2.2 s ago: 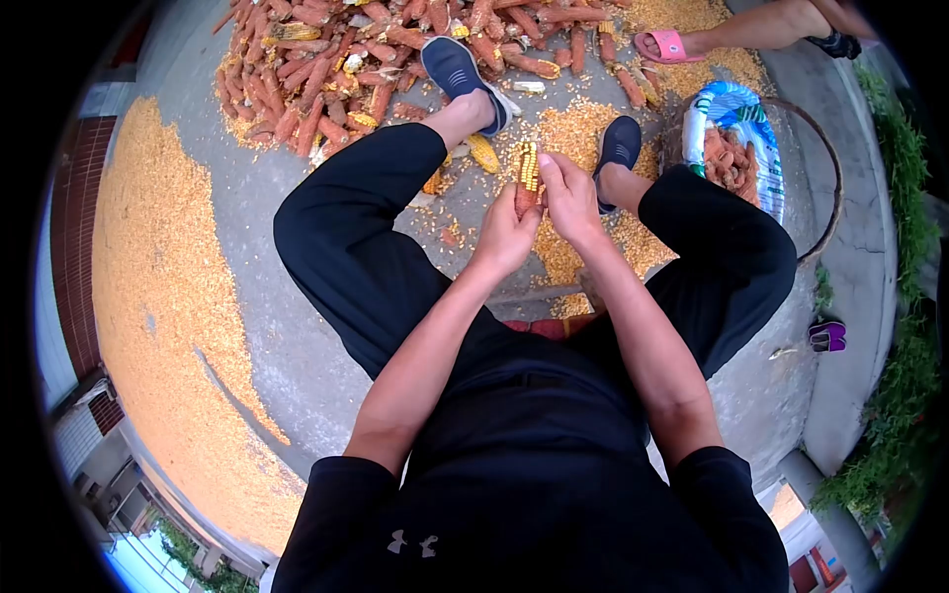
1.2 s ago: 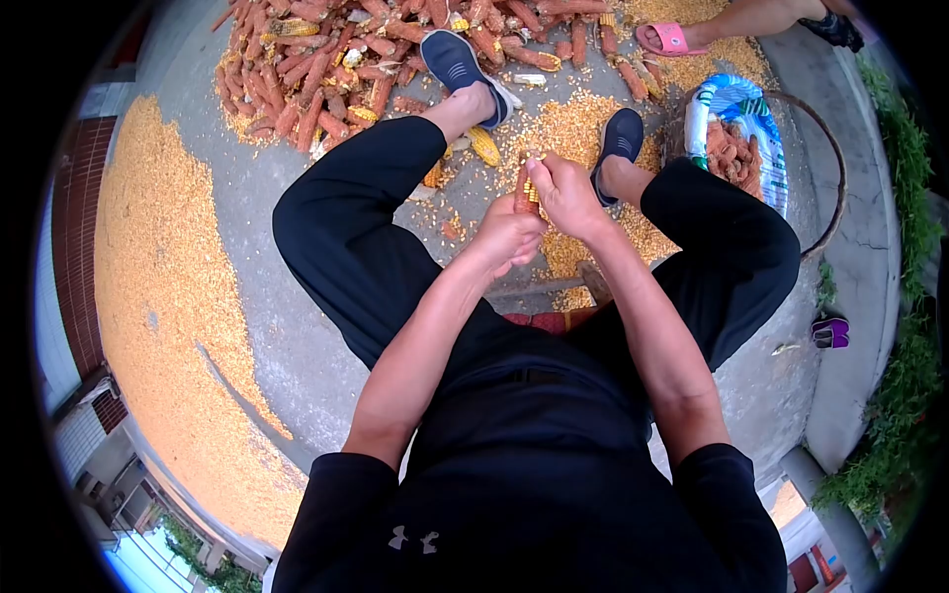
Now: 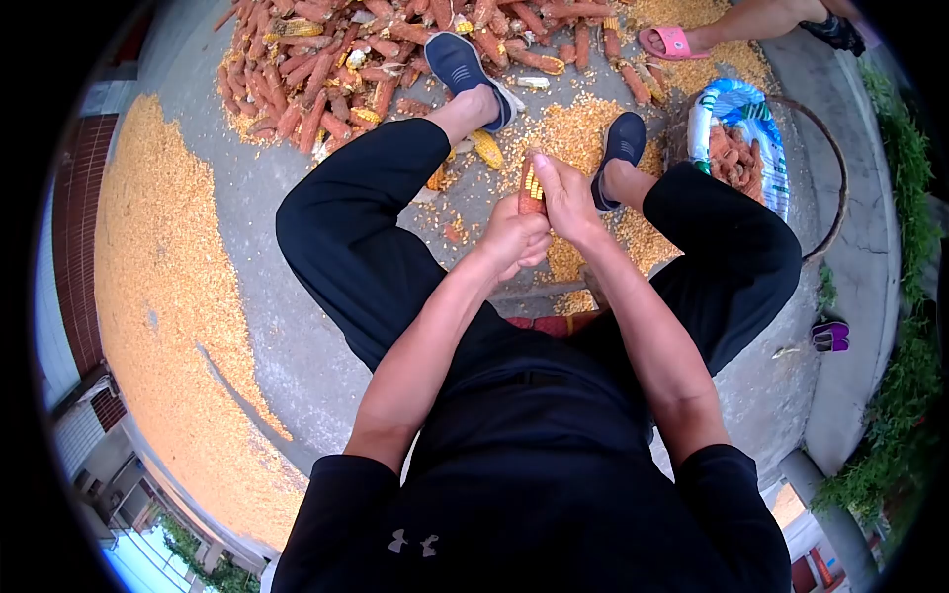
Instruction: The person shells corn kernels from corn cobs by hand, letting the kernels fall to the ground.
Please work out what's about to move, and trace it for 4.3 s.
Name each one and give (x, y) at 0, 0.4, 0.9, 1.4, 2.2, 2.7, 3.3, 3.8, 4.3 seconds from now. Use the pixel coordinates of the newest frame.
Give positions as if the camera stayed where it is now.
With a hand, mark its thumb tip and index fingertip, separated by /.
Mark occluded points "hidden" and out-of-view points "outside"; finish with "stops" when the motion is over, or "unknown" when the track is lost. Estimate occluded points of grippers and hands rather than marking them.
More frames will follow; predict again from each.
reddish corn cob: (531, 188) (532, 189) (532, 188) (531, 188) (521, 182) (540, 198) (573, 166) (571, 181) (758, 121)
left hand: (549, 224)/(544, 216) (549, 218)/(546, 212) (540, 201)/(541, 198) (550, 225)/(546, 215) (529, 211)/(523, 195) (543, 215)/(532, 202) (559, 193)/(547, 177) (558, 210)/(544, 184) (522, 187)/(508, 177)
right hand: (536, 157)/(533, 174) (538, 158)/(536, 179) (529, 164)/(537, 181) (542, 158)/(544, 172) (552, 163)/(554, 162) (546, 171)/(549, 176) (601, 166)/(592, 139) (607, 194)/(599, 156) (777, 142)/(784, 130)

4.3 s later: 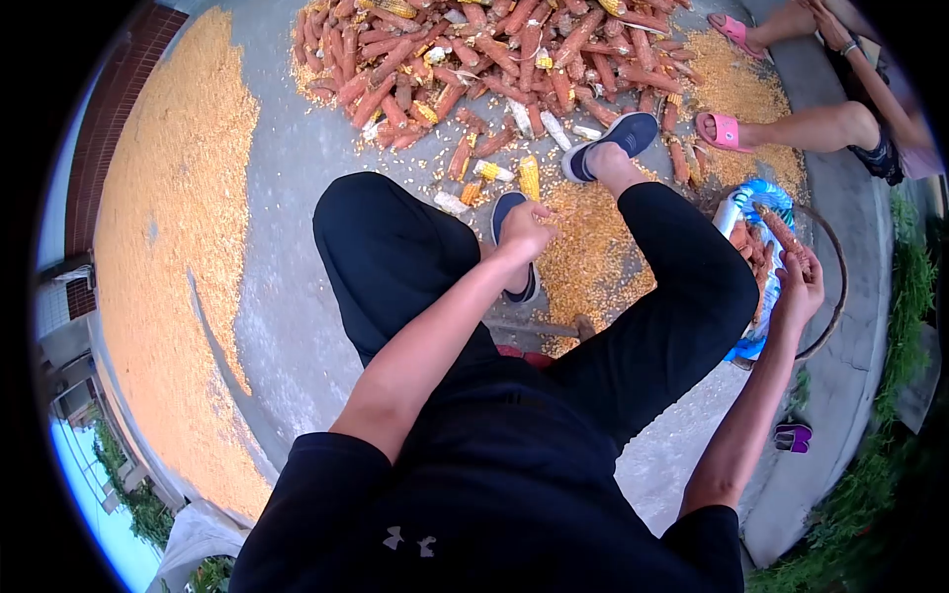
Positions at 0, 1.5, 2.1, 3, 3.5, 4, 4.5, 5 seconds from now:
short white corn cob piece: (492, 172) (528, 140) (634, 120) (621, 226) (600, 225) (615, 224) (604, 216) (598, 222)
yellow corn ear with white core: (529, 178) (534, 183) (597, 176) (560, 307) (548, 311) (551, 305) (553, 309) (542, 306)
left hand: (553, 231)/(543, 217) (546, 170)/(536, 153) (627, 144)/(629, 73) (615, 256)/(598, 243) (608, 253)/(599, 253) (620, 246)/(616, 253) (603, 263)/(600, 260) (585, 257)/(575, 239)
right hand: (791, 255)/(801, 245) (737, 202)/(733, 197) (691, 175)/(693, 152) (606, 208)/(612, 212) (618, 197)/(601, 213) (644, 195)/(612, 217) (611, 203)/(607, 214) (611, 200)/(604, 219)

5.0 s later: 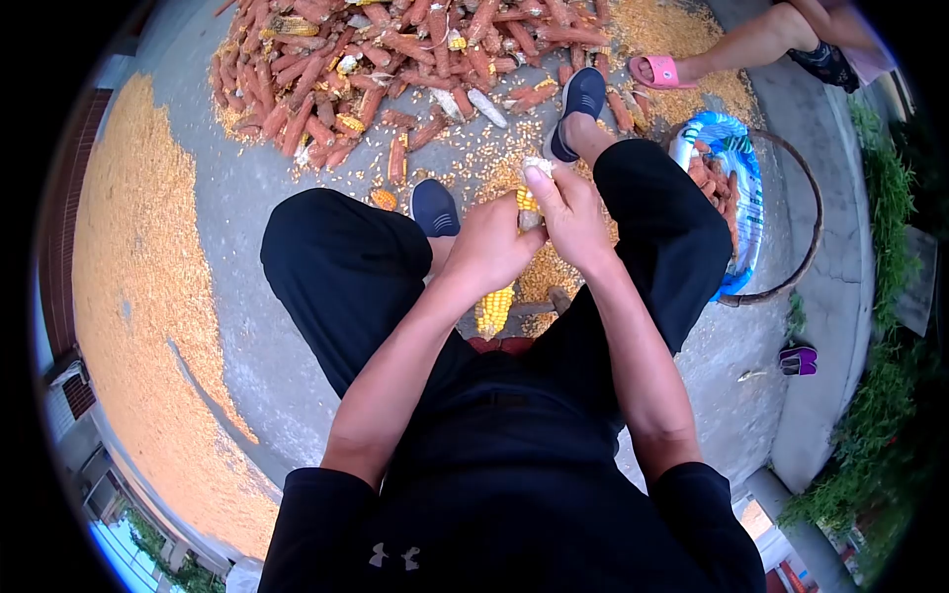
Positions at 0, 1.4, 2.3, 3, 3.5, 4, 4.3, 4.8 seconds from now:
short white corn cob piece: (532, 193) (527, 183) (535, 178) (541, 188) (591, 157) (709, 177) (711, 160) (711, 160)
yellow corn ear with white core: (497, 294) (489, 300) (486, 298) (482, 292) (491, 253) (496, 237) (479, 227) (488, 227)
left hand: (530, 231)/(517, 215) (537, 233)/(533, 245) (539, 213)/(536, 231) (529, 192)/(528, 231) (470, 157)/(489, 178) (461, 154)/(475, 176) (438, 149)/(466, 168) (447, 150)/(492, 174)
right hand: (540, 166)/(541, 187) (520, 191)/(535, 195) (552, 171)/(549, 185) (550, 164)/(546, 161) (617, 176)/(633, 149) (701, 199)/(725, 160) (486, 233)/(491, 204) (501, 222)/(480, 229)

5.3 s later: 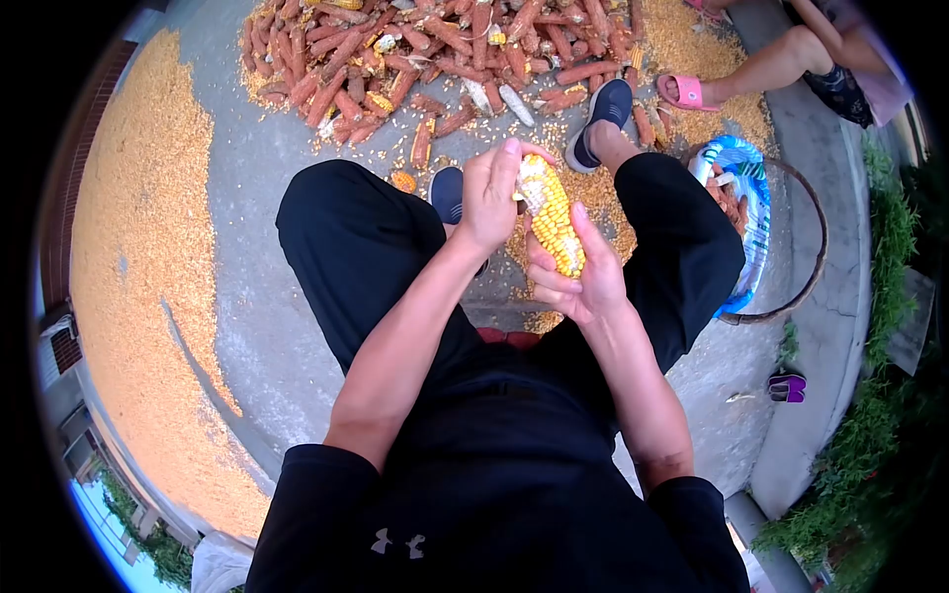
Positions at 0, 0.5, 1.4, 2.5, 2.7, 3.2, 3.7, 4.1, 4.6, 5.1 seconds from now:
yellow corn ear with white core: (550, 215) (532, 198) (524, 154) (547, 166) (558, 193) (561, 185) (552, 187) (560, 178) (546, 183) (548, 185)
left hand: (515, 141)/(549, 164) (507, 136)/(524, 169) (549, 167)/(540, 164) (554, 196)/(536, 159) (561, 219)/(547, 191) (572, 233)/(568, 212) (561, 223)/(557, 195) (543, 217)/(536, 184) (561, 227)/(561, 198) (539, 165)/(553, 178)
right hand: (575, 204)/(534, 223) (528, 216)/(537, 204) (588, 164)/(584, 164) (590, 122)/(562, 136) (582, 133)/(558, 164) (586, 136)/(561, 160) (570, 137)/(567, 167) (556, 140)/(558, 158) (563, 136)/(558, 153) (568, 137)/(545, 153)

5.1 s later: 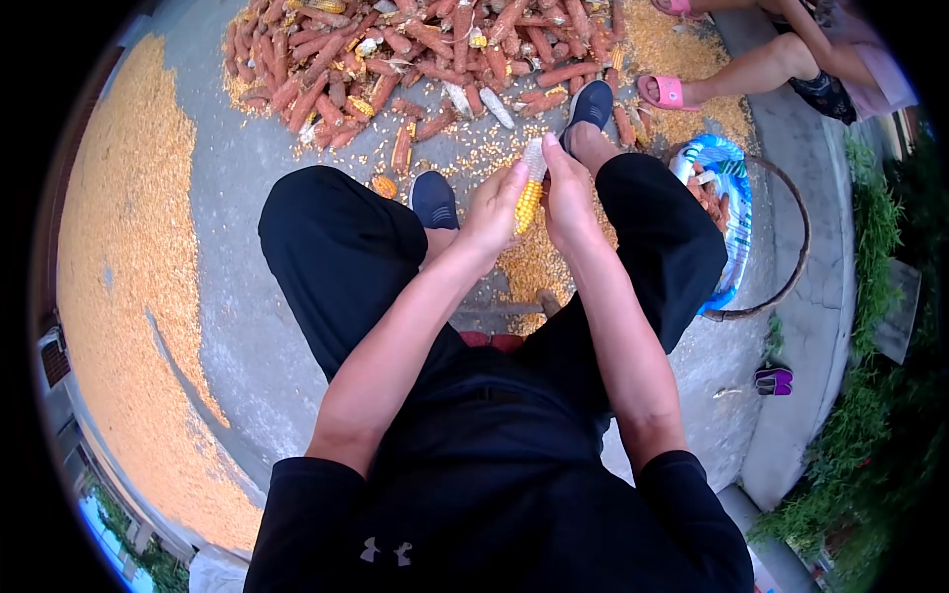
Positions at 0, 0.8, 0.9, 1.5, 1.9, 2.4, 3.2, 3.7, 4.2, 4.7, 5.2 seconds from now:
yellow corn ear with white core: (529, 187) (529, 199) (539, 191) (540, 187) (545, 177) (552, 172) (545, 172) (554, 174) (545, 165) (524, 165) (517, 165)
left hand: (521, 167)/(535, 180) (523, 164)/(543, 210) (535, 173)/(546, 210) (553, 224)/(548, 205) (554, 216)/(543, 171) (542, 190)/(550, 163) (545, 190)/(546, 150) (537, 190)/(556, 156) (538, 186)/(543, 146) (531, 191)/(528, 152) (526, 180)/(532, 162)
right hand: (550, 139)/(526, 156) (547, 140)/(543, 166) (557, 137)/(551, 160) (560, 140)/(552, 152) (584, 136)/(570, 153) (593, 135)/(579, 151) (578, 156)/(554, 164) (581, 151)/(561, 161) (595, 146)/(573, 158) (573, 144)/(554, 154) (567, 150)/(549, 156)

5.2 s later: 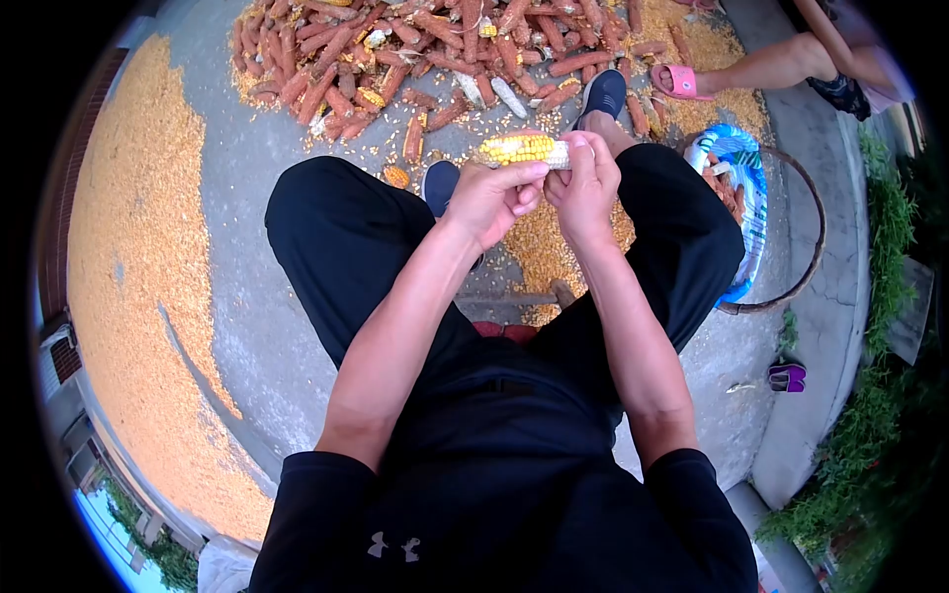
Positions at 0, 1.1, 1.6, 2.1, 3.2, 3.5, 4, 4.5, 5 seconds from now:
left hand: (537, 166)/(543, 149) (523, 149)/(534, 142) (530, 157)/(543, 133) (520, 147)/(538, 139) (519, 161)/(529, 143) (528, 143)/(535, 142) (536, 172)/(545, 156) (525, 138)/(545, 144) (545, 148)/(550, 155)
right hand: (579, 136)/(561, 142) (571, 135)/(560, 139) (573, 136)/(566, 148) (579, 132)/(572, 142) (584, 134)/(575, 137) (563, 138)/(558, 141) (566, 135)/(556, 149) (548, 148)/(535, 144) (565, 140)/(548, 134)

